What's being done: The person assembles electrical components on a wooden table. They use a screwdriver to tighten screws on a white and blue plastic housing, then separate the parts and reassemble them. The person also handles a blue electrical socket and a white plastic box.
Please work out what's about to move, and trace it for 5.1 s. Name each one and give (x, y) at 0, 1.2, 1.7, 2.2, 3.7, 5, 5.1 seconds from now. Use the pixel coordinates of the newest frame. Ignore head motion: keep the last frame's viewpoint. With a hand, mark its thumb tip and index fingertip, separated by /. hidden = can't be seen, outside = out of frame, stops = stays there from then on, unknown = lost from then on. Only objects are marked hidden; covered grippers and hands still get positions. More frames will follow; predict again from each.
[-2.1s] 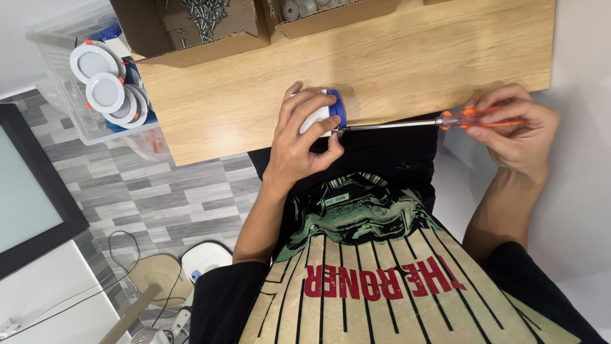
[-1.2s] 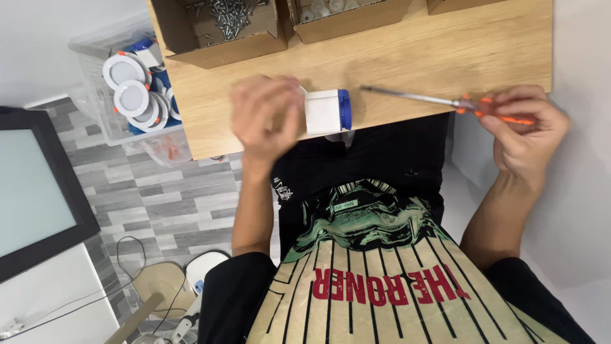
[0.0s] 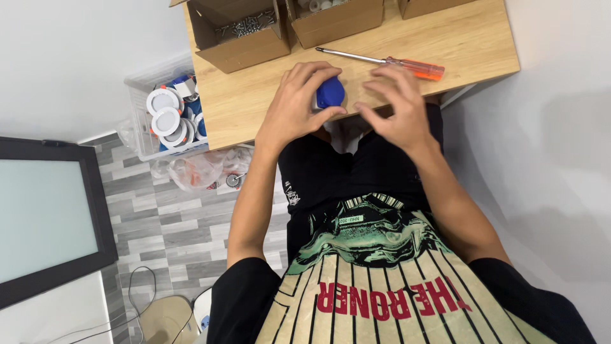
orange-handled screwdriver: (384, 62) (384, 62) (384, 62) (384, 62) outside outside outside
blue flip-lid socket: (330, 93) (325, 141) (224, 137) (239, 118) outside outside outside
black rubber gasket: hidden (331, 143) (444, 74) hidden hidden hidden hidden
left hand: (348, 112)/(339, 73) (322, 165)/(321, 129) (212, 163)/(206, 128) (205, 115)/(230, 101) outside outside outside
right hand: (356, 103)/(366, 85) (343, 129)/(339, 124) (436, 57)/(431, 56) outside outside outside outside

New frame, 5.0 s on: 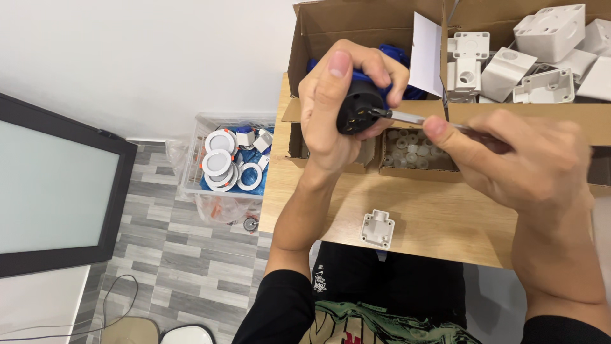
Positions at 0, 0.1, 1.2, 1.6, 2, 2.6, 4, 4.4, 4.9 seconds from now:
orange-handled screwdriver: (468, 131) (459, 126) (485, 104) (459, 113) (456, 116) (445, 137) (443, 138) (443, 136) (450, 136)
blue flip-lid socket: (360, 103) (359, 97) (328, 62) (352, 72) (357, 74) (353, 82) (330, 77) (342, 76) (349, 69)
left hand: (342, 58)/(379, 83) (346, 52)/(380, 77) (302, 15)/(339, 42) (331, 19)/(368, 49) (337, 22)/(373, 53) (336, 34)/(373, 61) (304, 27)/(349, 57) (320, 26)/(362, 59) (328, 19)/(366, 50)
right hand: (448, 119)/(425, 122) (452, 114)/(422, 115) (468, 82)/(431, 77) (436, 100)/(406, 93) (434, 101)/(403, 96) (406, 132)/(393, 115) (426, 122)/(393, 115) (430, 118)/(391, 114) (433, 120)/(391, 109)

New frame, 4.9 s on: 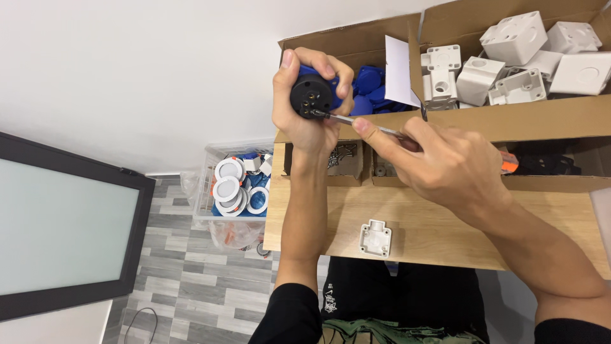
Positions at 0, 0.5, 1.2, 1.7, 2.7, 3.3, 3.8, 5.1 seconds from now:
orange-handled screwdriver: (409, 142) (392, 136) (402, 132) (432, 114) (484, 127) (478, 123) (510, 109) (583, 62)
blue flip-lid socket: (314, 94) (319, 84) (319, 83) (279, 76) (408, 117) (421, 106) (432, 109) (464, 140)
left hand: (289, 56)/(327, 77) (295, 47)/(332, 67) (294, 45)/(332, 67) (244, 52)/(289, 56) (419, 142)/(412, 77) (428, 127)/(423, 70) (444, 145)/(438, 70) (450, 190)/(470, 106)
right hand: (402, 130)/(361, 124) (382, 134)/(360, 116) (377, 132)/(356, 117) (408, 114)/(387, 96) (421, 158)/(458, 89) (414, 138)/(444, 80) (463, 130)/(467, 82) (558, 40)/(525, 89)

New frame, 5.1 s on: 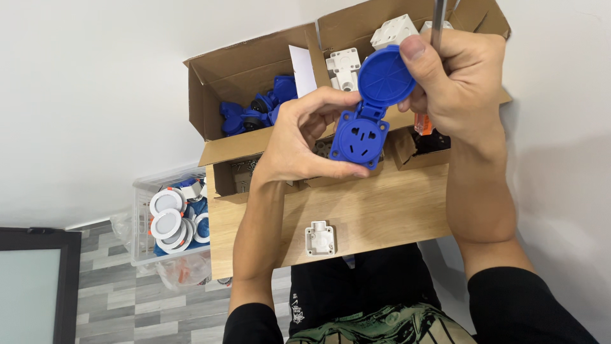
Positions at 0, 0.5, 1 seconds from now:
orange-handled screwdriver: (432, 53) (437, 46) (446, 49)
right hand: (409, 37)/(401, 80) (412, 35)/(409, 81) (417, 46)/(414, 90)

